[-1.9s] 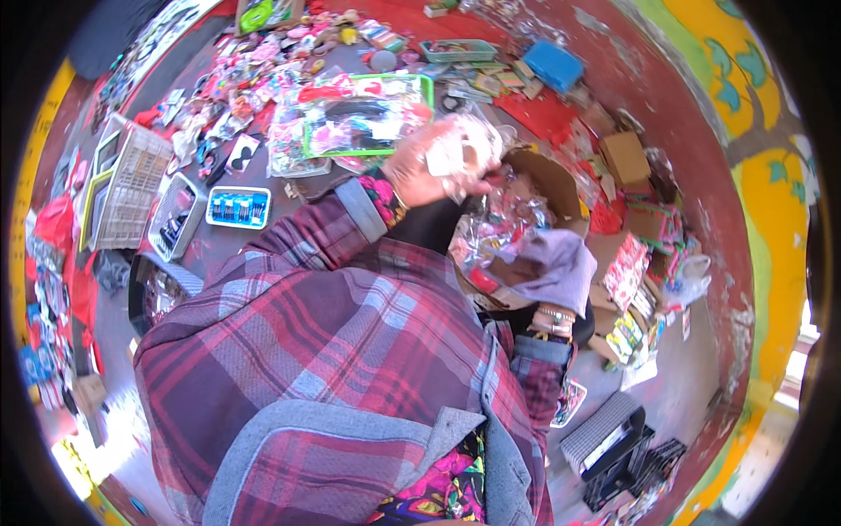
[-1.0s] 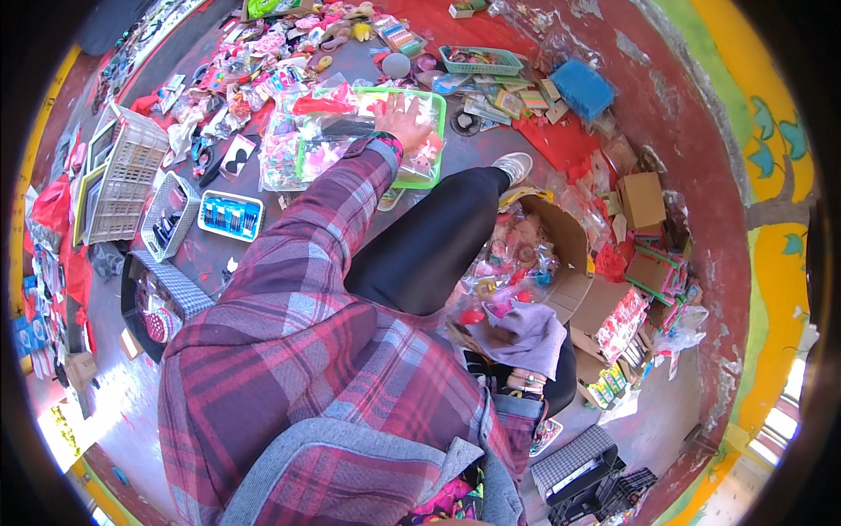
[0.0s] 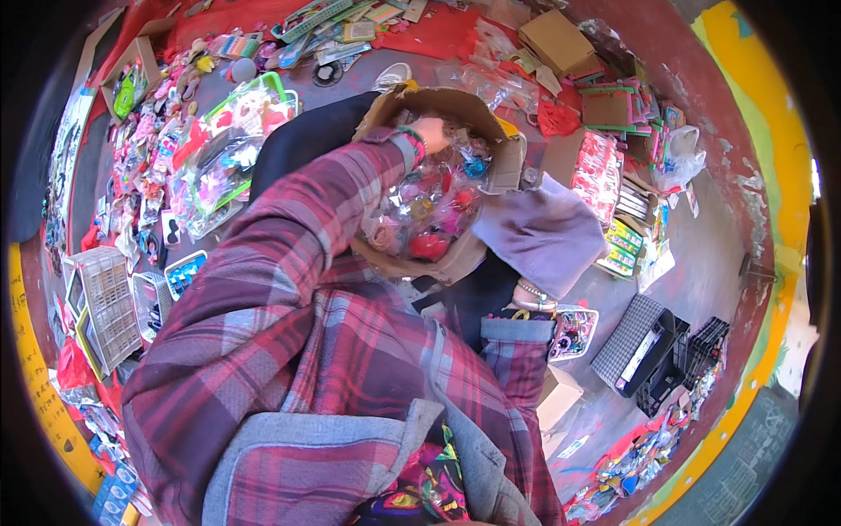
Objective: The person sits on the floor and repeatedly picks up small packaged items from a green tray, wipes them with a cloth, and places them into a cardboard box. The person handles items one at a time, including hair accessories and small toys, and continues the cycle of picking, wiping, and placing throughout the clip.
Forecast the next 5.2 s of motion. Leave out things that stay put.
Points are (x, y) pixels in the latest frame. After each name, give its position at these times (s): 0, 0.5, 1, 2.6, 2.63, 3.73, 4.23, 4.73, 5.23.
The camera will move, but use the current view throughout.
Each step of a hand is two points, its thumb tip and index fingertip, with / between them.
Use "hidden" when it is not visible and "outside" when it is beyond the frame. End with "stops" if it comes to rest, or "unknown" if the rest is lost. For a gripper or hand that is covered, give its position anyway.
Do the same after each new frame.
lavender cloth: (541, 234) (544, 225) (545, 243) (471, 268) (473, 269) (440, 247) (454, 236) (437, 232) (442, 233)
packaged red coil hair tie: hidden hidden (474, 140) (396, 246) (398, 246) (293, 184) (257, 158) (280, 154) hidden
left hand: (447, 141)/(440, 130) (440, 158)/(435, 148) (465, 132)/(472, 123) (368, 223)/(405, 196) (374, 223)/(407, 194) (274, 183)/(298, 152) (240, 169)/(243, 161) (266, 164)/(270, 161) (272, 162)/(279, 158)
right hand: (538, 235)/(557, 218) (507, 196)/(528, 186) (518, 221)/(542, 218) (453, 224)/(451, 207) (448, 225)/(446, 208) (439, 214)/(454, 184) (419, 209)/(441, 197) (399, 217)/(423, 202) (405, 214)/(428, 200)

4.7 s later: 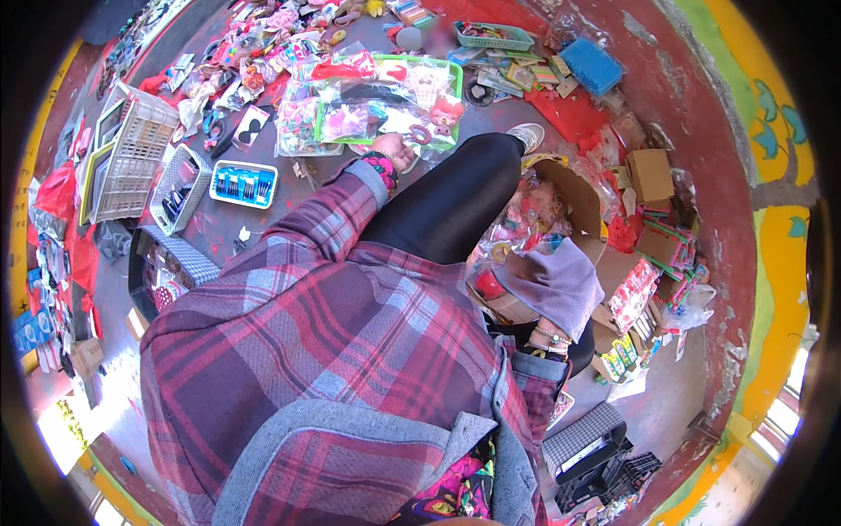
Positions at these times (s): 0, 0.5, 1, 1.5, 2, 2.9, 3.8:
lavender cloth: (555, 283) (555, 285) (594, 311) (607, 315) (613, 321) (566, 288) (579, 300)
packaged peach hair tie: hidden hidden hidden hidden hidden (565, 258) (549, 278)
left hand: (400, 136)/(403, 135) (402, 137)/(407, 136) (419, 99)/(426, 103) (488, 246)/(492, 240) (483, 254)/(483, 245) (569, 281)/(587, 257) (543, 255)/(565, 218)
right hand: (534, 257)/(554, 256) (537, 257)/(555, 256) (588, 287)/(602, 290) (604, 288)/(617, 290) (605, 288)/(619, 291) (572, 293)/(581, 270) (598, 311)/(592, 283)

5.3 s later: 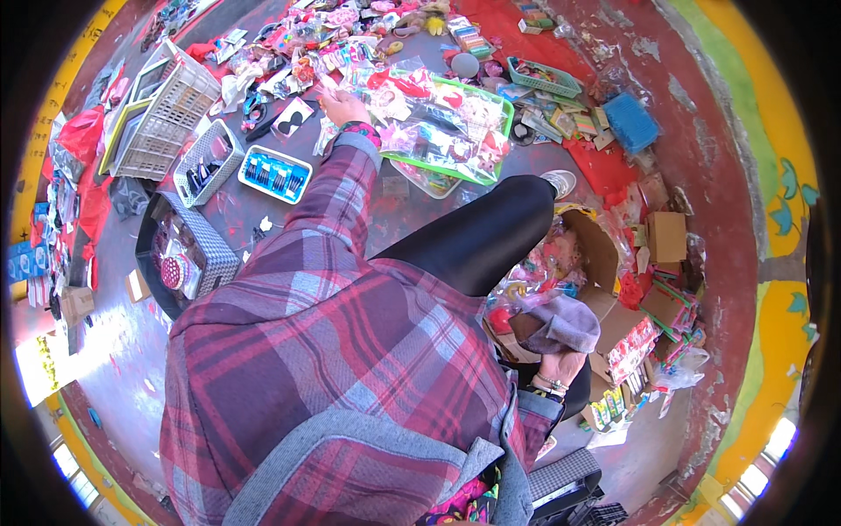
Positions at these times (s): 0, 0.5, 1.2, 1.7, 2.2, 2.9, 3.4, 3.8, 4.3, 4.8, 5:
lavender cloth: (562, 323) (621, 345) (598, 361) (577, 368) (562, 359) (569, 354) (599, 375) (603, 373) (599, 368) (597, 369) (592, 369)
packaged pink pompom: hidden (575, 220) (586, 352) (478, 132) (441, 92) hidden hidden hidden hidden hidden hidden
packaged glittery teal ball: (490, 304) (490, 304) (490, 304) (490, 304) (490, 304) (490, 304) (490, 304) (503, 300) (518, 296) (533, 292) (589, 299)
left hand: (339, 89)/(329, 87) (559, 193)/(578, 195) (597, 340)/(607, 349) (473, 117)/(483, 108) (421, 85)/(424, 81) (442, 73)/(432, 61) (566, 284)/(566, 277) (477, 275)/(481, 271) (476, 282)/(479, 280) (519, 283)/(519, 280) (570, 280)/(570, 276)
right hand: (589, 332)/(584, 316) (626, 365)/(644, 331) (602, 352)/(611, 339) (593, 354)/(602, 344) (569, 343)/(583, 337) (563, 341)/(588, 333) (577, 358)/(605, 350) (588, 363)/(612, 351) (588, 350)/(603, 339) (604, 357)/(606, 343) (608, 361)/(606, 346)

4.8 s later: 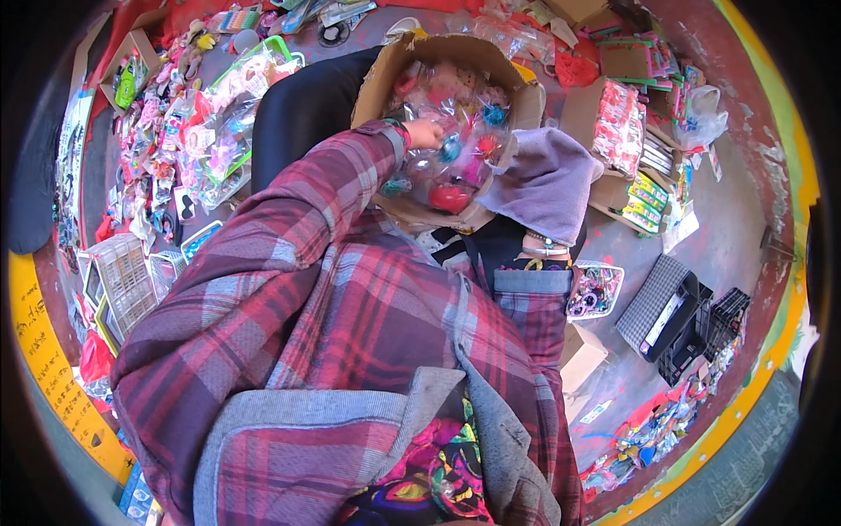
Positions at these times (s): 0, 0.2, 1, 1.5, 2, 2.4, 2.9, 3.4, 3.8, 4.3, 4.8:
lavender cloth: (544, 181) (549, 183) (487, 181) (512, 223) (491, 208) (461, 238) (462, 202) (492, 184) (494, 186) (525, 179) (571, 197)
packaged glittery teal ball: (451, 147) (477, 111) (464, 181) (448, 263) (412, 184) (433, 197) (251, 148) (173, 136) (187, 111) (197, 116) (208, 121)
left hand: (436, 150)/(436, 146) (454, 109)/(451, 106) (466, 214)/(509, 169) (429, 236)/(491, 202) (405, 136)/(428, 126) (430, 159)/(440, 130) (418, 167)/(459, 170) (176, 127)/(184, 114) (207, 107)/(202, 107) (193, 85)/(193, 81) (452, 137)/(449, 132)
right hand: (538, 162)/(530, 142) (558, 160)/(546, 144) (485, 171)/(483, 151) (453, 215)/(489, 158) (453, 184)/(473, 150) (426, 188)/(465, 141) (439, 165)/(457, 123) (476, 173)/(492, 136) (475, 175)/(495, 139) (501, 182)/(536, 142) (549, 185)/(577, 167)

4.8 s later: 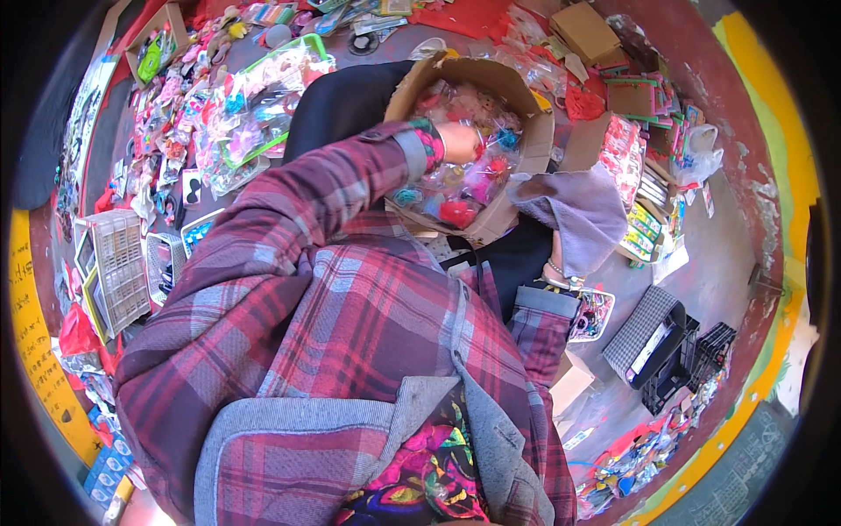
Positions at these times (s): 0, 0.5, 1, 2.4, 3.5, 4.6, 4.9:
lavender cloth: (578, 214) (575, 208) (575, 209) (500, 221) (500, 177) (500, 185) (524, 186)
packaged pink coil hair tie: hidden hidden (478, 152) (470, 149) hidden (256, 146) (269, 151)
left hand: (470, 155)/(466, 150) (430, 177)/(432, 169) (473, 141)/(474, 139) (452, 127)/(486, 133) (469, 145)/(517, 173) (235, 151)/(240, 139) (251, 168)/(252, 158)
right hand: (560, 202)/(585, 188) (557, 197)/(581, 184) (561, 192)/(586, 176) (511, 176)/(499, 159) (480, 172)/(490, 150) (502, 148)/(502, 139) (536, 158)/(534, 151)

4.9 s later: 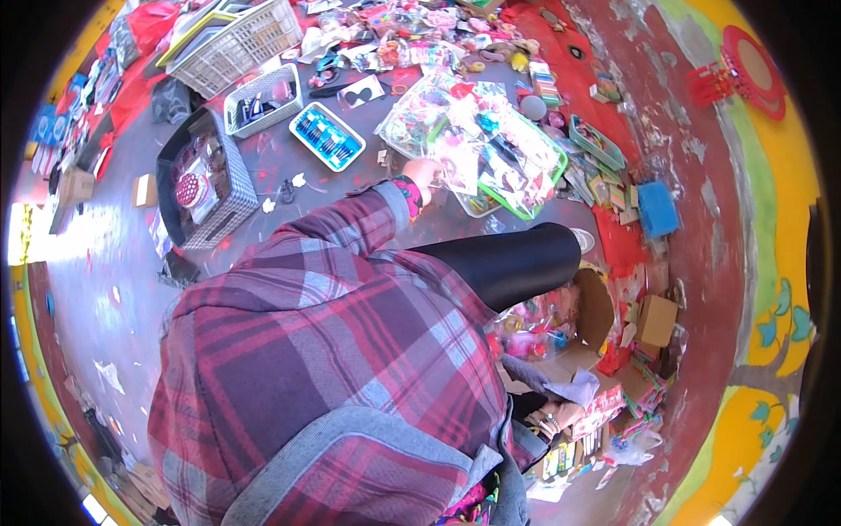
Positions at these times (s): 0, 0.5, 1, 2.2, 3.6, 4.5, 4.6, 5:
lavender cloth: (560, 384) (550, 389) (549, 388) (597, 415) (570, 435) (594, 422) (591, 411) (560, 364)
packaged pink coil hair tie: (452, 168) (469, 149) (528, 181) stops
packaged blue hair ornament: (558, 340) (558, 340) (558, 340) hidden (550, 334) (593, 341) (592, 352) hidden
left hand: (440, 166)/(447, 161) (466, 153)/(470, 141) (521, 175)/(519, 162) (504, 477)/(533, 473) (548, 335)/(539, 322) (599, 330)/(605, 336) (606, 338)/(609, 348) (594, 361)/(590, 374)
right hand: (583, 379)/(584, 373) (577, 388)/(578, 380) (575, 387)/(576, 379) (572, 385)/(584, 377) (578, 462)/(581, 440) (583, 411)/(609, 412) (586, 396)/(610, 395) (557, 355)/(574, 350)

